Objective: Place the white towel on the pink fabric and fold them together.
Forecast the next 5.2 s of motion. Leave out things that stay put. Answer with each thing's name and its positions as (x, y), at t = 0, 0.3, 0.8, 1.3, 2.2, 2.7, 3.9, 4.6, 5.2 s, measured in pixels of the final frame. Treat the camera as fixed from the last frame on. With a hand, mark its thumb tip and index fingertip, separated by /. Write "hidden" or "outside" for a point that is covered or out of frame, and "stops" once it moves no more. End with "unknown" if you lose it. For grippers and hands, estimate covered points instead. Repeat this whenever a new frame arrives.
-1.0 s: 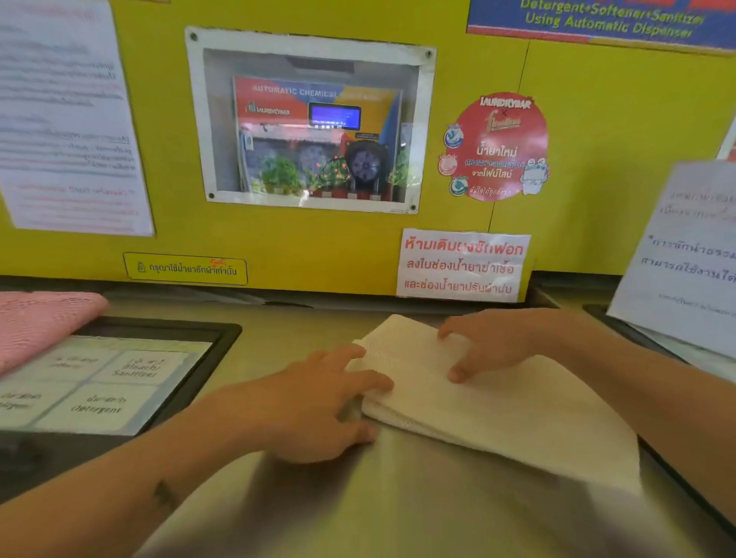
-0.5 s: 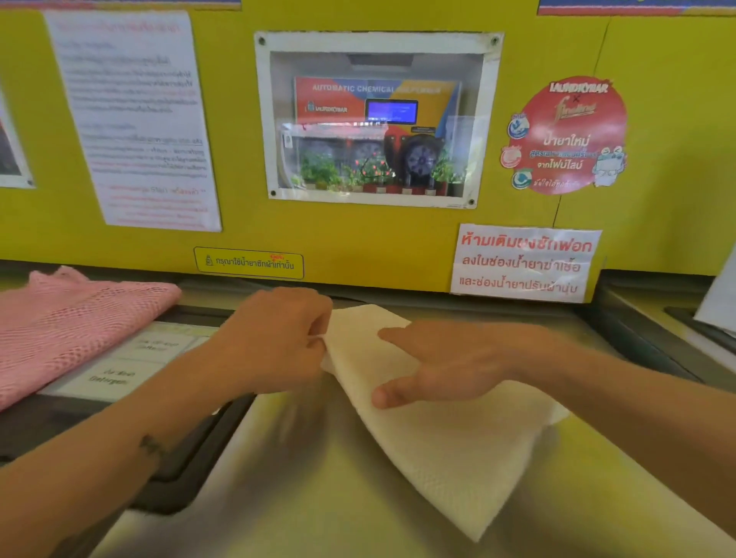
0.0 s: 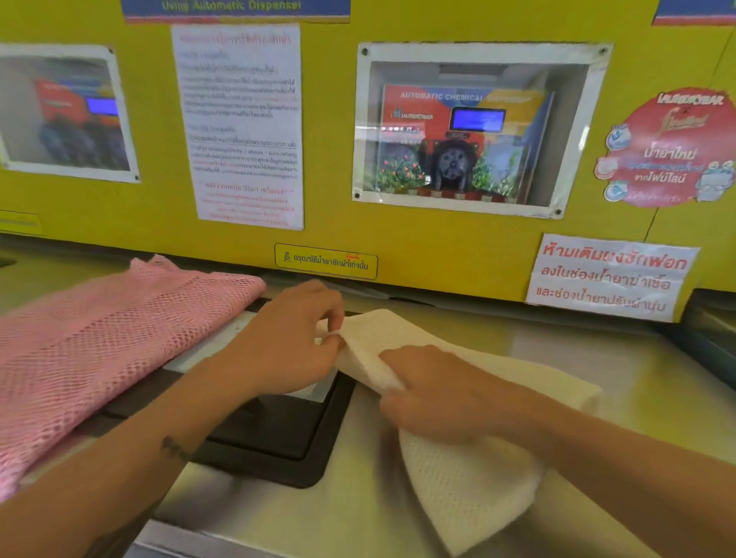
white cloth with shirt drawing: (471, 449) (457, 364) (419, 368) (396, 366) (63, 360) (61, 389) outside outside outside
pink mesh fabric: (98, 345) (98, 345) (98, 345) (98, 345) (98, 345) (98, 345) (98, 345) (98, 345) outside
left hand: (341, 336)/(332, 335) (306, 271)/(303, 278) (342, 230)/(345, 247) (261, 265)/(272, 233) outside/(43, 151) (72, 328)/(94, 301) outside outside outside
right hand: (375, 394)/(376, 388) (439, 339)/(426, 355) (463, 293)/(454, 298) (437, 208)/(392, 208) (204, 232)/(169, 207) (193, 298)/(175, 286) outside outside (44, 326)/outside

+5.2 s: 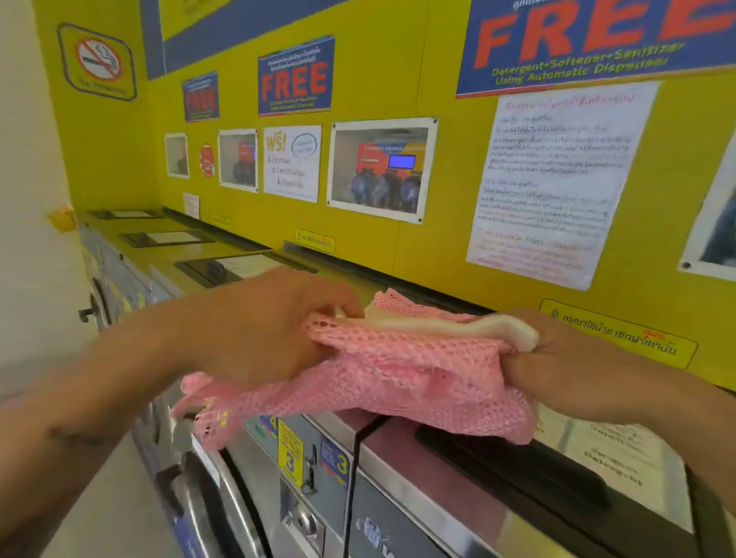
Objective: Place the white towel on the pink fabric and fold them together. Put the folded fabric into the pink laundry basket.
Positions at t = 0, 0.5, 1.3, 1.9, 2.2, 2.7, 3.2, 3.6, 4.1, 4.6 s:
white cloth with shirt drawing: (443, 327) (507, 242) hidden hidden hidden hidden hidden hidden hidden hidden
pink mesh fabric: (385, 377) (411, 325) (430, 355) (423, 363) (416, 377) (348, 409) outside outside outside outside
left hand: (345, 342)/(365, 334) (395, 256)/(393, 256) (389, 308)/(391, 291) (375, 346)/(375, 310) (343, 364)/(353, 328) (216, 393)/(243, 343) outside outside outside outside
right hand: (471, 360)/(436, 355) (473, 271)/(465, 261) (467, 330)/(484, 319) (467, 379)/(467, 327) (487, 394)/(467, 336) (435, 400)/(403, 320) outside outside outside outside

